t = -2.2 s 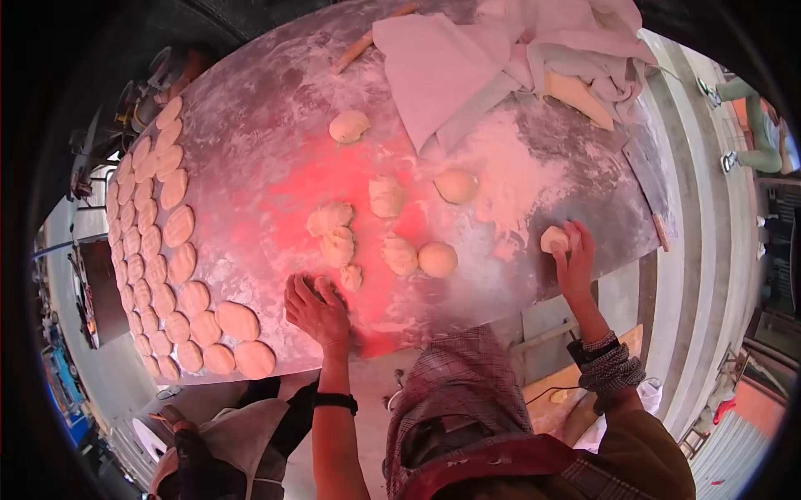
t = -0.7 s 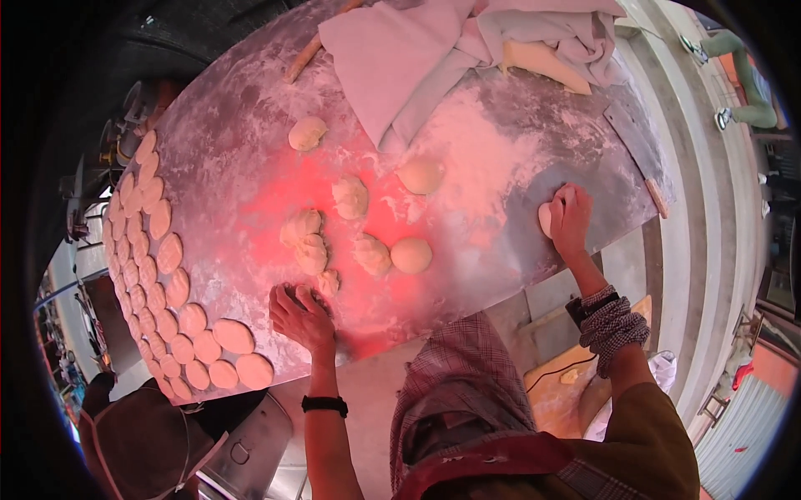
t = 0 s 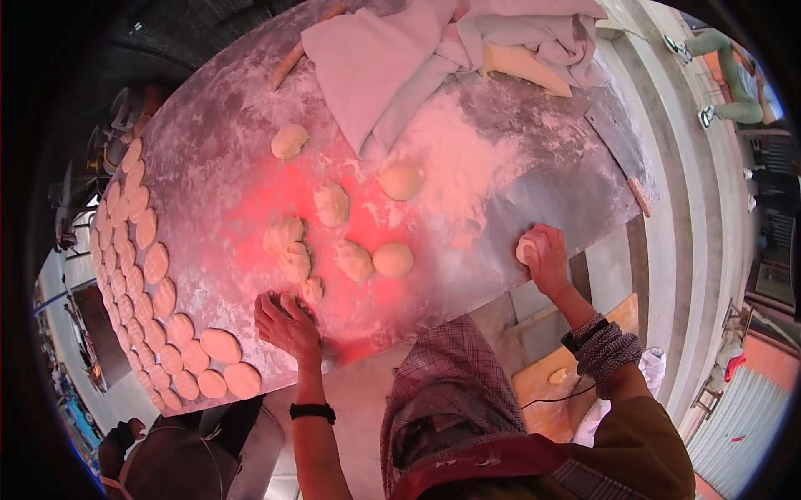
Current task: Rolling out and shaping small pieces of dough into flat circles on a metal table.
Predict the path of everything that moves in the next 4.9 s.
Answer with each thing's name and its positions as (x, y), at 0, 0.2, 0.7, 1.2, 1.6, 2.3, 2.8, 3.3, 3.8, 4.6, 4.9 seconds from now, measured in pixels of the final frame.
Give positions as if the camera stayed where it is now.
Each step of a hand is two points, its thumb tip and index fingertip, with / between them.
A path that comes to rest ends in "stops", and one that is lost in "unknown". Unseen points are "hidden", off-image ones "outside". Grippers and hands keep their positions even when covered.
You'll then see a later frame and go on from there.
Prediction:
smooth dough ball: (528, 249) (511, 229) (541, 227) hidden hidden (462, 186) (366, 166) stops
dough ball with a crease: (400, 179) (400, 179) (400, 179) (400, 179) (400, 179) (400, 179) (400, 179) (427, 188) (425, 220) (346, 243) (310, 158)
left hand: (286, 293)/(268, 291) (291, 286)/(272, 283) (300, 281)/(275, 279) (312, 267)/(280, 266) (305, 273)/(276, 272) (290, 289)/(271, 286) (290, 293)/(271, 290) (291, 288)/(270, 285) (309, 290)/(286, 279) (286, 276)/(282, 293) (287, 308)/(273, 302)
right hand: (521, 243)/(525, 234) (499, 233)/(508, 217) (541, 214)/(543, 207) (500, 193)/(511, 177) (488, 231)/(489, 215) (466, 192)/(459, 178) (408, 195)/(396, 170) (422, 197)/(416, 174) (419, 226)/(412, 206) (330, 248)/(324, 234) (334, 221)/(318, 204)

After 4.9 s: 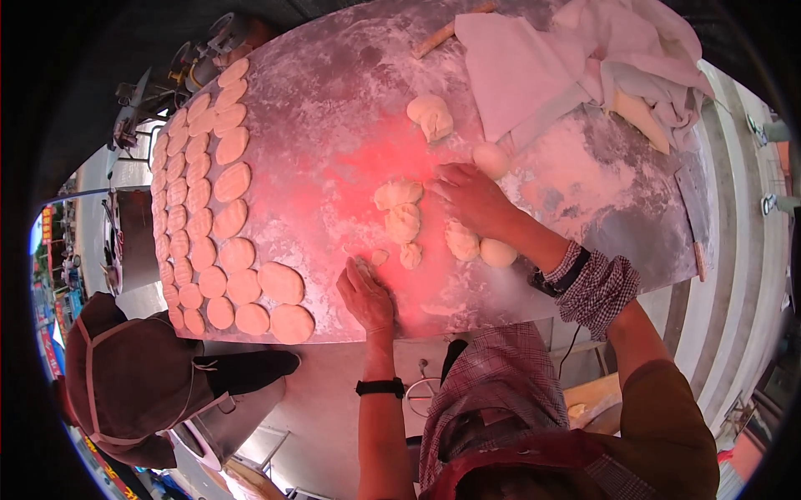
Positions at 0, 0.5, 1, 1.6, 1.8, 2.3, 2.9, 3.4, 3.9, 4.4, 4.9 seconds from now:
lump of dough: (452, 185) (617, 252) (599, 277) (622, 245) (614, 273) (617, 236) (628, 247) (592, 284) (615, 267) (483, 188) (483, 188)
lump of dough: (462, 241) (462, 241) (462, 241) (462, 241) (462, 241) (462, 241) (462, 241) (462, 241) (462, 241) (462, 234) (584, 264)
left hand: (367, 269)/(354, 259) (376, 264)/(362, 257) (369, 270)/(351, 260) (377, 267)/(358, 258) stops
right hand: (448, 200)/(437, 180) (610, 253)/(616, 246) (594, 276)/(599, 260) (634, 242)/(638, 226) (610, 269)/(612, 259) (614, 230)/(616, 229) (625, 238)/(629, 231) (589, 279)/(590, 274) (612, 260)/(617, 255) (456, 252)/(446, 226) (586, 263)/(592, 249)

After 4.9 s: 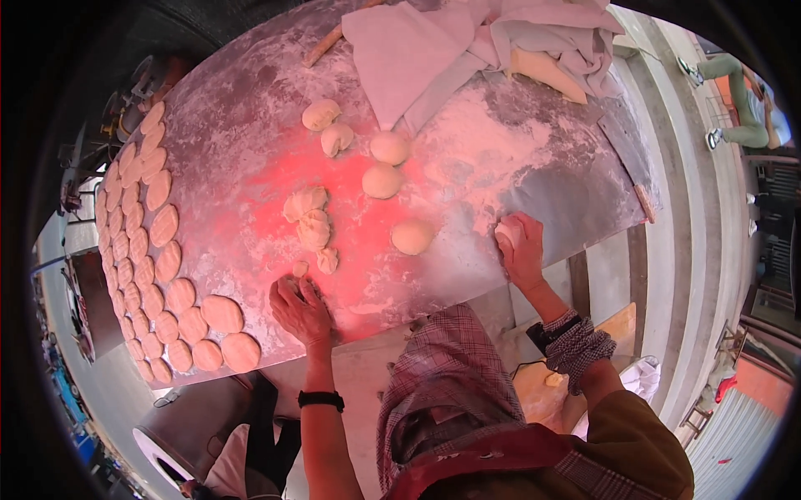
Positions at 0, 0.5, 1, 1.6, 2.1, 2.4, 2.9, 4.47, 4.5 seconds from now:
lump of dough: (508, 232) (531, 245) (531, 192) (547, 216) (515, 235) (436, 196) stops
lump of dough: (304, 203) (304, 203) (304, 203) (304, 203) (304, 203) (304, 203) (324, 182) (513, 248) (517, 257)
right hand: (511, 231)/(516, 216) (518, 243)/(521, 235) (518, 193)/(524, 186) (538, 210)/(543, 201) (507, 233)/(512, 223) (436, 198)/(434, 184) (334, 181)/(340, 157) (512, 240)/(519, 230) (507, 262)/(514, 249)

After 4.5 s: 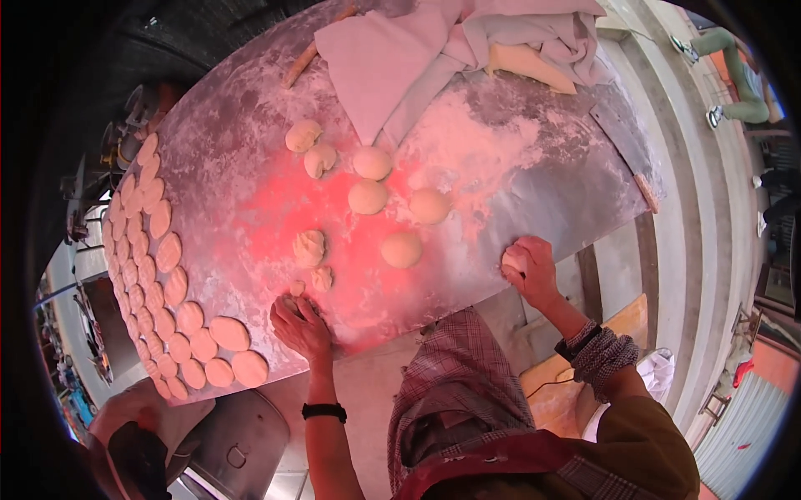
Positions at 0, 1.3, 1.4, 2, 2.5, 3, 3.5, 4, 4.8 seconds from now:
lump of dough: (516, 261) (466, 361) (497, 253) (530, 229) (501, 210) (523, 239) (476, 171) (291, 197) (291, 197)
lump of dough: (309, 247) (309, 247) (309, 247) (309, 247) (309, 247) (309, 247) (309, 247) (304, 247) (540, 192)
left hand: (301, 300)/(280, 296) (381, 274)/(369, 274) (351, 271)/(322, 275) (333, 278)/(313, 268) (338, 275)/(319, 266) (340, 273)/(314, 265) (340, 273)/(317, 266) (340, 271)/(317, 267) (340, 267)/(321, 258)
right hand: (506, 266)/(513, 252) (464, 365)/(448, 342) (487, 253)/(488, 237) (523, 219)/(526, 212) (489, 216)/(498, 201) (511, 238)/(516, 222) (487, 178)/(489, 157) (319, 247)/(298, 233) (534, 182)/(533, 177)

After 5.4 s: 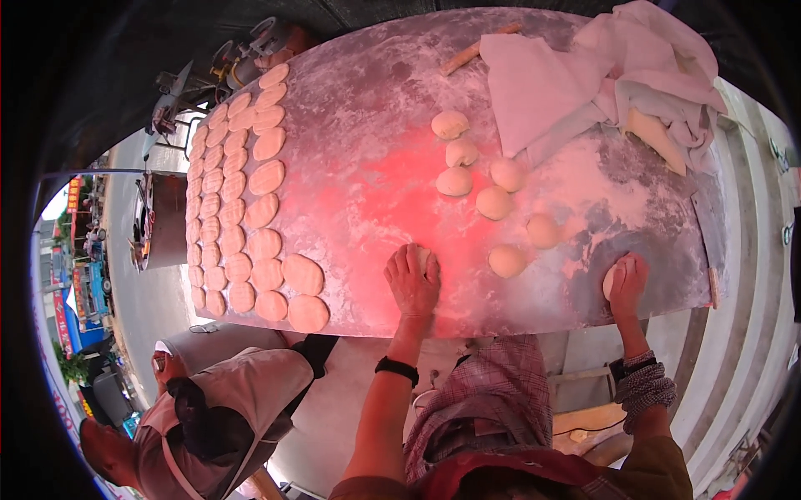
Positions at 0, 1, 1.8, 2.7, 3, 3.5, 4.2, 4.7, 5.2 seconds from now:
lump of dough: (615, 281) (608, 284) (592, 279) stops
cleaver with wooden handle: (708, 241) (708, 241) (738, 244) (323, 170) (257, 127) (256, 142) (244, 208) (245, 229) (255, 253)
left hand: (431, 259)/(413, 244) (437, 257)/(419, 244) (450, 250)/(435, 236) (408, 258)/(395, 242) (412, 260)/(398, 242) (412, 260)/(398, 243) (411, 254)/(396, 239) stops
right hand: (609, 272)/(610, 268) (599, 276)/(605, 270) (712, 272)/(726, 263) (386, 176)/(381, 161) (304, 120)/(305, 109) (299, 132)/(303, 124) (289, 194)/(291, 184) (290, 217)/(293, 204) (303, 243)/(299, 230)

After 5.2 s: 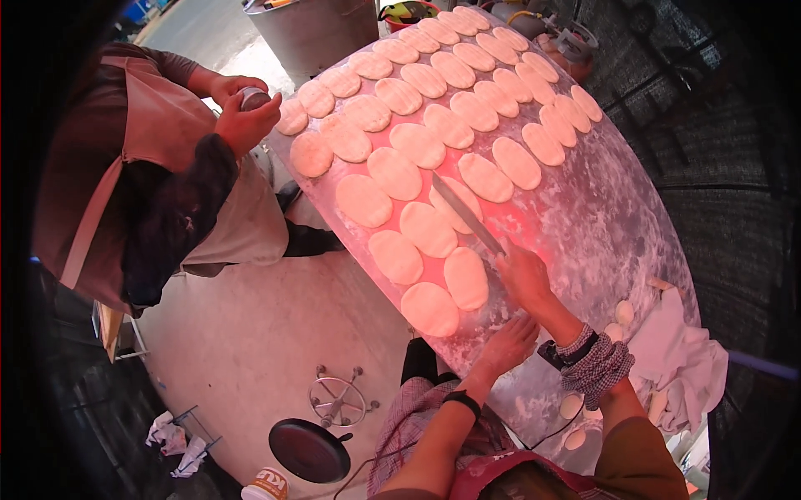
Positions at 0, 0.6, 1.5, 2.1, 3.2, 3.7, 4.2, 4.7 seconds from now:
cleaver with wooden handle: (467, 215) (440, 239) (400, 263) (424, 306) (494, 291) (550, 321) (642, 469) (634, 473)
left hand: (533, 345)/(534, 329) (533, 343)/(538, 324) (535, 341)/(540, 321) (525, 344)/(534, 323) (524, 358)/(535, 341) (518, 357)/(526, 342) (528, 348)/(528, 339) (555, 335)/(552, 317)
right hand: (498, 259)/(501, 242) (481, 281)/(483, 263) (447, 307)/(449, 288) (475, 337)/(476, 320) (513, 328)/(517, 311) (544, 363)/(551, 343) (605, 470)/(620, 469) (598, 425)/(607, 417)

